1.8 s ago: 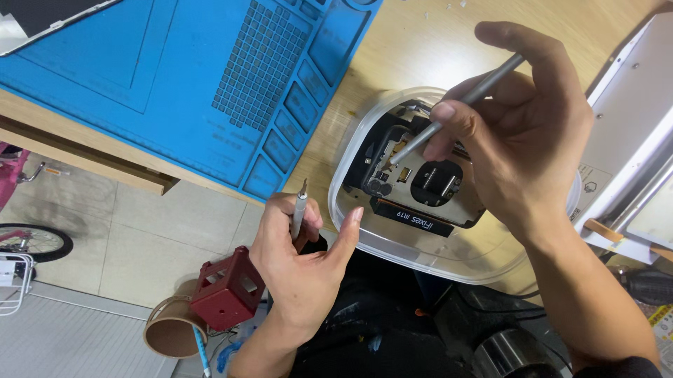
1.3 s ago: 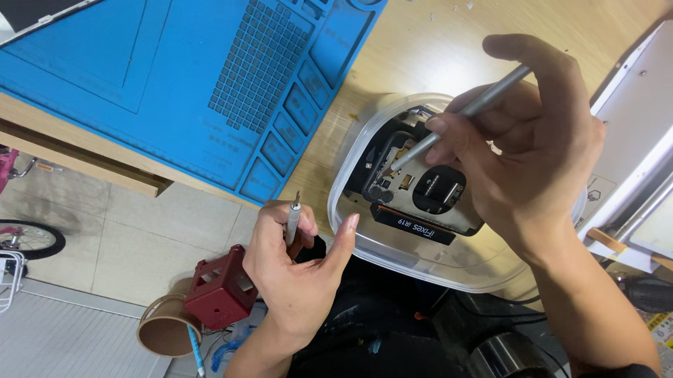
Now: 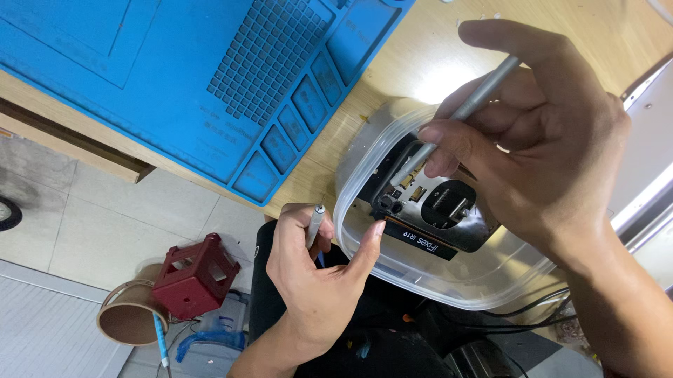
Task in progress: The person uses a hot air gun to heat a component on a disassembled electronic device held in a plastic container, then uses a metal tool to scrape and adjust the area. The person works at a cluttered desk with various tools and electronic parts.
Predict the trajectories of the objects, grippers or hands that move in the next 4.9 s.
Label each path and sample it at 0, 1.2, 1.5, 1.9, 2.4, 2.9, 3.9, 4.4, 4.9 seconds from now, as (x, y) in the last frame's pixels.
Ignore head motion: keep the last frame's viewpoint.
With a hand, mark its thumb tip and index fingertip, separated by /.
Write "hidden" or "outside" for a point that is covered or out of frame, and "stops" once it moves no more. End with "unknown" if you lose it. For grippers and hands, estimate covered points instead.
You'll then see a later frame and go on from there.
silver metal scraper knife: (456, 119) (448, 111) (446, 113) (422, 108) (448, 117) (530, 161) (514, 165) (516, 159) (512, 158)
silver precision screwdriver: (314, 228) (308, 247) (295, 258) (335, 269) (325, 226) (394, 126) (447, 105) (448, 106) (460, 119)
left hand: (378, 227)/(327, 214) (361, 256)/(327, 246) (357, 259)/(326, 256) (356, 265)/(343, 266) (347, 229)/(332, 212) (393, 148)/(392, 123) (455, 123)/(463, 91) (448, 118)/(472, 82) (456, 148)/(465, 122)
right hand: (445, 119)/(475, 35) (438, 107)/(457, 22) (428, 112)/(452, 44) (405, 107)/(427, 57) (435, 109)/(475, 76) (529, 156)/(554, 160) (517, 166)/(534, 170) stops

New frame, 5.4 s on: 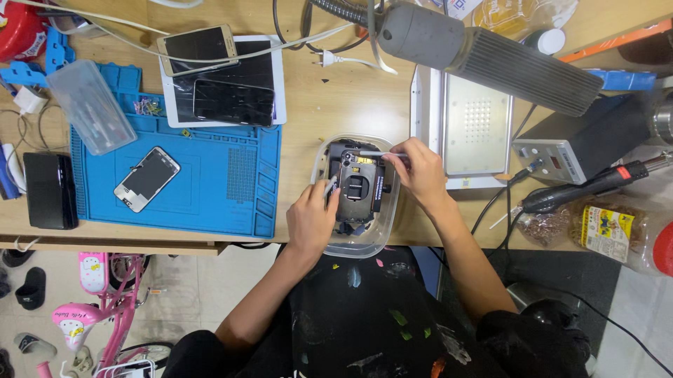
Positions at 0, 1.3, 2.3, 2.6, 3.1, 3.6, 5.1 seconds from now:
silver precision screwdriver: (329, 187) (337, 161) (337, 164) (339, 164) (339, 164) (338, 166) (288, 192)
left hand: (337, 189)/(325, 184) (343, 170)/(330, 175) (342, 171)/(331, 174) (341, 170)/(333, 172) (341, 169)/(334, 169) (342, 171)/(334, 172) (296, 188)/(296, 191)

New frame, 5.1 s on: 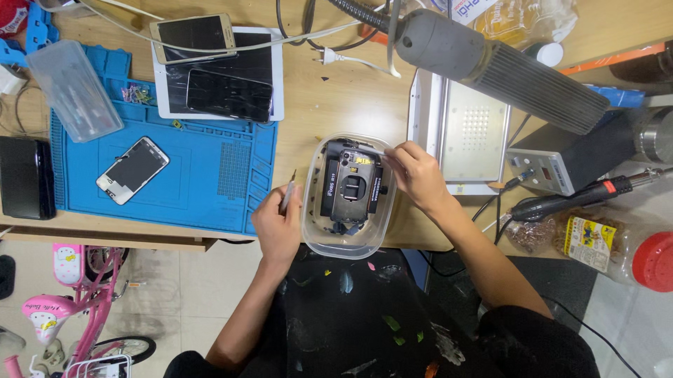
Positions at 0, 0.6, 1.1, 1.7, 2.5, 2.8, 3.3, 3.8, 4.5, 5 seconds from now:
silver metal scraper knife: (379, 152) (372, 160) (396, 171) (411, 185) (386, 160) (390, 165) (399, 164) (392, 163) (375, 145) (374, 142)
silver precision screwdriver: (288, 193) (284, 190) (343, 149) (335, 141) (324, 149) (346, 150) (353, 147) (322, 143) (308, 185) (308, 184)
left hand: (297, 189)/(296, 191) (294, 188)/(295, 188) (343, 156)/(335, 155) (337, 145)/(331, 146) (330, 152)/(321, 155) (345, 153)/(343, 145) (349, 152)/(347, 149) (324, 144)/(321, 141) (330, 193)/(303, 184) (331, 191)/(303, 180)
right hand: (384, 160)/(387, 155) (380, 164)/(380, 158) (404, 175)/(405, 169) (417, 189)/(419, 183) (390, 163)/(391, 159) (392, 167)/(393, 164) (402, 168)/(404, 164) (397, 168)/(399, 162) (389, 145)/(385, 137) (389, 146)/(380, 137)

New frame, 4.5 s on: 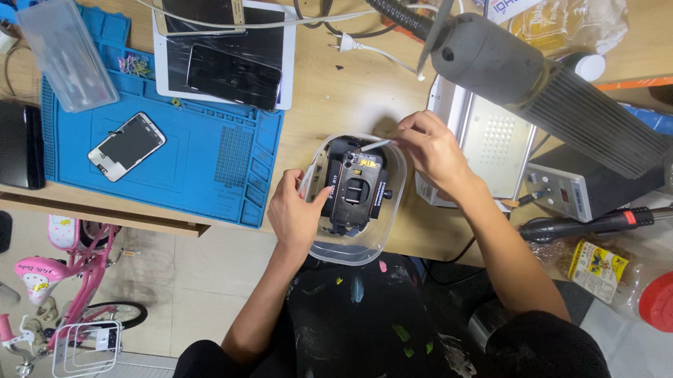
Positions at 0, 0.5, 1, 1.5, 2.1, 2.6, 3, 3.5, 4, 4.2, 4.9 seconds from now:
silver metal scraper knife: (383, 143) (382, 139) (381, 140) (381, 136) (373, 133) (367, 134) (366, 136) (365, 140) (372, 141) stops
silver precision screwdriver: (307, 178) (308, 177) (307, 179) (308, 178) (310, 177) (312, 179) (312, 177) (325, 182) (337, 178) (337, 181) (337, 187)
left hand: (331, 188)/(302, 178) (332, 187)/(302, 173) (332, 188)/(301, 170) (332, 189)/(305, 169) (330, 188)/(308, 164) (328, 189)/(311, 161) (328, 190)/(309, 162) (331, 191)/(321, 178) (334, 188)/(328, 173) stops
right hand: (398, 144)/(395, 135) (398, 145)/(390, 134) (399, 146)/(388, 135) (402, 142)/(389, 131) (403, 134)/(380, 128) (389, 132)/(370, 126) (385, 134)/(373, 127) (379, 141)/(376, 132) (389, 144)/(388, 135) (392, 140)/(385, 129) (400, 139)/(387, 129)

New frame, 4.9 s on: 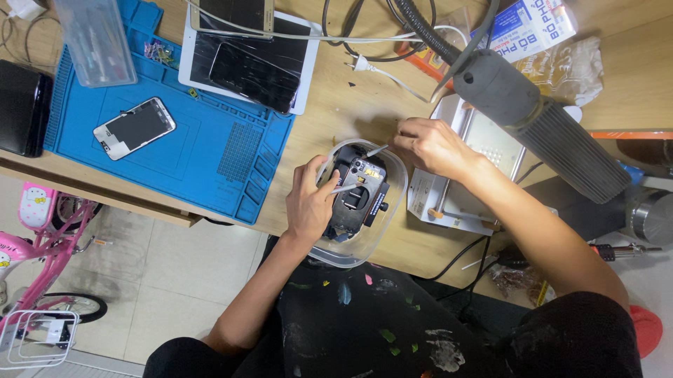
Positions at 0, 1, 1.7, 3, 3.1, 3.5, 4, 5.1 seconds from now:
right hand: (407, 152)/(397, 142) (407, 153)/(396, 140) (407, 151)/(394, 140) (407, 156)/(398, 145) (406, 156)/(397, 145) (402, 151)/(389, 141) (396, 150)/(396, 146) (394, 143)/(390, 141)

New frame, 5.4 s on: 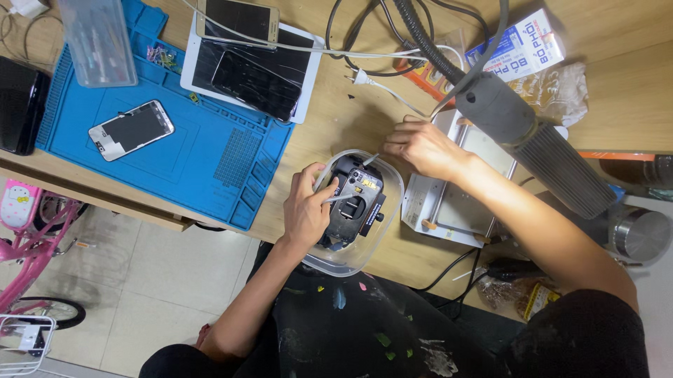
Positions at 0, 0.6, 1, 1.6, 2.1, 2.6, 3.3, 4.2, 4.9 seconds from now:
right hand: (395, 158)/(385, 149) (384, 151)/(382, 148) (385, 150)/(381, 148) (388, 152)/(384, 152) (384, 154)/(383, 149) (391, 162)/(398, 156) (394, 166)/(392, 157) (392, 168)/(393, 162) (394, 171)/(393, 165)

